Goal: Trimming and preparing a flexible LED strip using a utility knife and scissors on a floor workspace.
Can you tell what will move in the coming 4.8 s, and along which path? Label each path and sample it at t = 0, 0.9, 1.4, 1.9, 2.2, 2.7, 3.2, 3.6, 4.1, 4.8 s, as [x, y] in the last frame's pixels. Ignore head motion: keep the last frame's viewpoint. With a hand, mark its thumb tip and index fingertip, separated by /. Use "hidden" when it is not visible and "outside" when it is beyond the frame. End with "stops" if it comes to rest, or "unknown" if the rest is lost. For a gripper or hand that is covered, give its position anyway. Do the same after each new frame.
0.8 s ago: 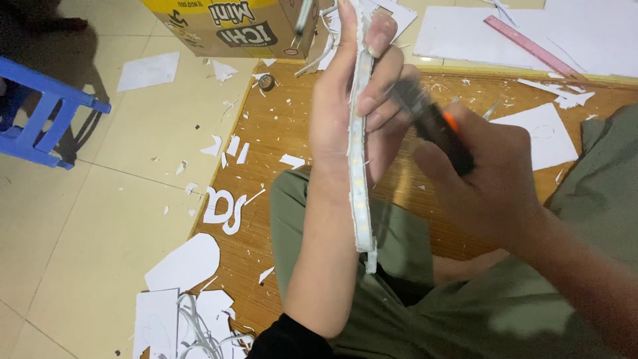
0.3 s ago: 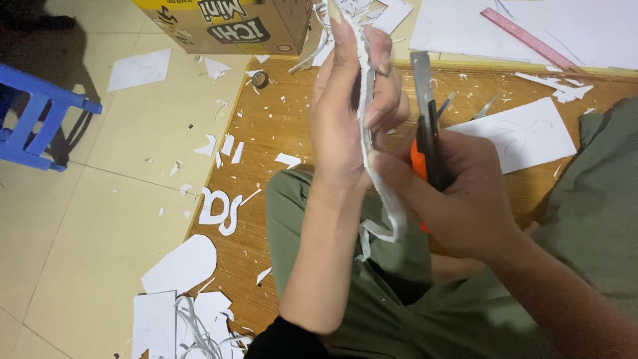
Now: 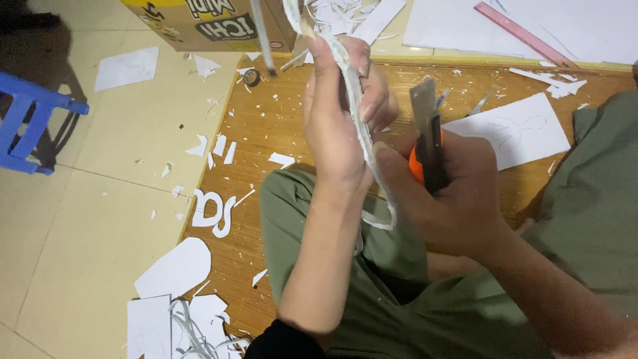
white flexible LED strip: [360, 120] [407, 126] [459, 132] [529, 181] [522, 190] [509, 176] [506, 177] [491, 157] [460, 144] [466, 152]
orange and black utility knife: [429, 143] [449, 194] [519, 166] [548, 176] [542, 175] [554, 177] [528, 170] [525, 159] [487, 128] [458, 163]
left hand: [308, 49]/[366, 72] [361, 90]/[379, 94] [404, 130]/[411, 134] [454, 157]/[446, 149] [468, 155]/[481, 179] [470, 158]/[478, 172] [478, 184]/[470, 203] [471, 181]/[465, 195] [435, 134]/[448, 155] [429, 155]/[429, 166]
right hand: [387, 163]/[399, 179] [438, 200]/[419, 190] [505, 180]/[515, 185] [539, 142]/[536, 158] [536, 150]/[533, 163] [526, 171]/[520, 183] [529, 148]/[521, 157] [530, 142]/[519, 150] [486, 135]/[482, 149] [457, 163]/[459, 177]

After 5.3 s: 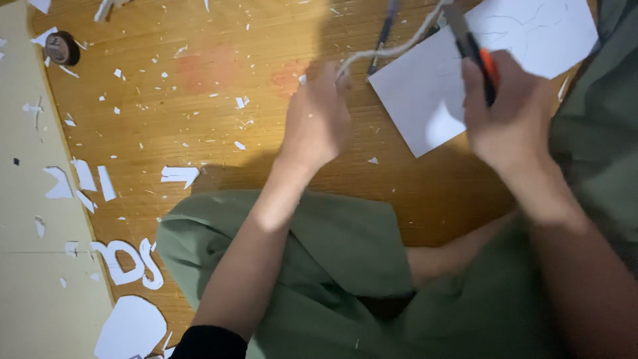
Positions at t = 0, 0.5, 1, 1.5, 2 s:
white flexible LED strip: [404, 47] [390, 64] [387, 104] [380, 91] [354, 115]
orange and black utility knife: [476, 56] [418, 66] [416, 85] [423, 74] [402, 89]
left hand: [345, 78]/[346, 91] [371, 92]/[378, 58] [336, 72]/[356, 94] [318, 66]/[349, 78] [247, 18]/[287, 70]
right hand: [464, 68]/[465, 81] [399, 80]/[423, 44] [387, 113]/[405, 113] [383, 96]/[389, 105] [380, 122]/[382, 136]

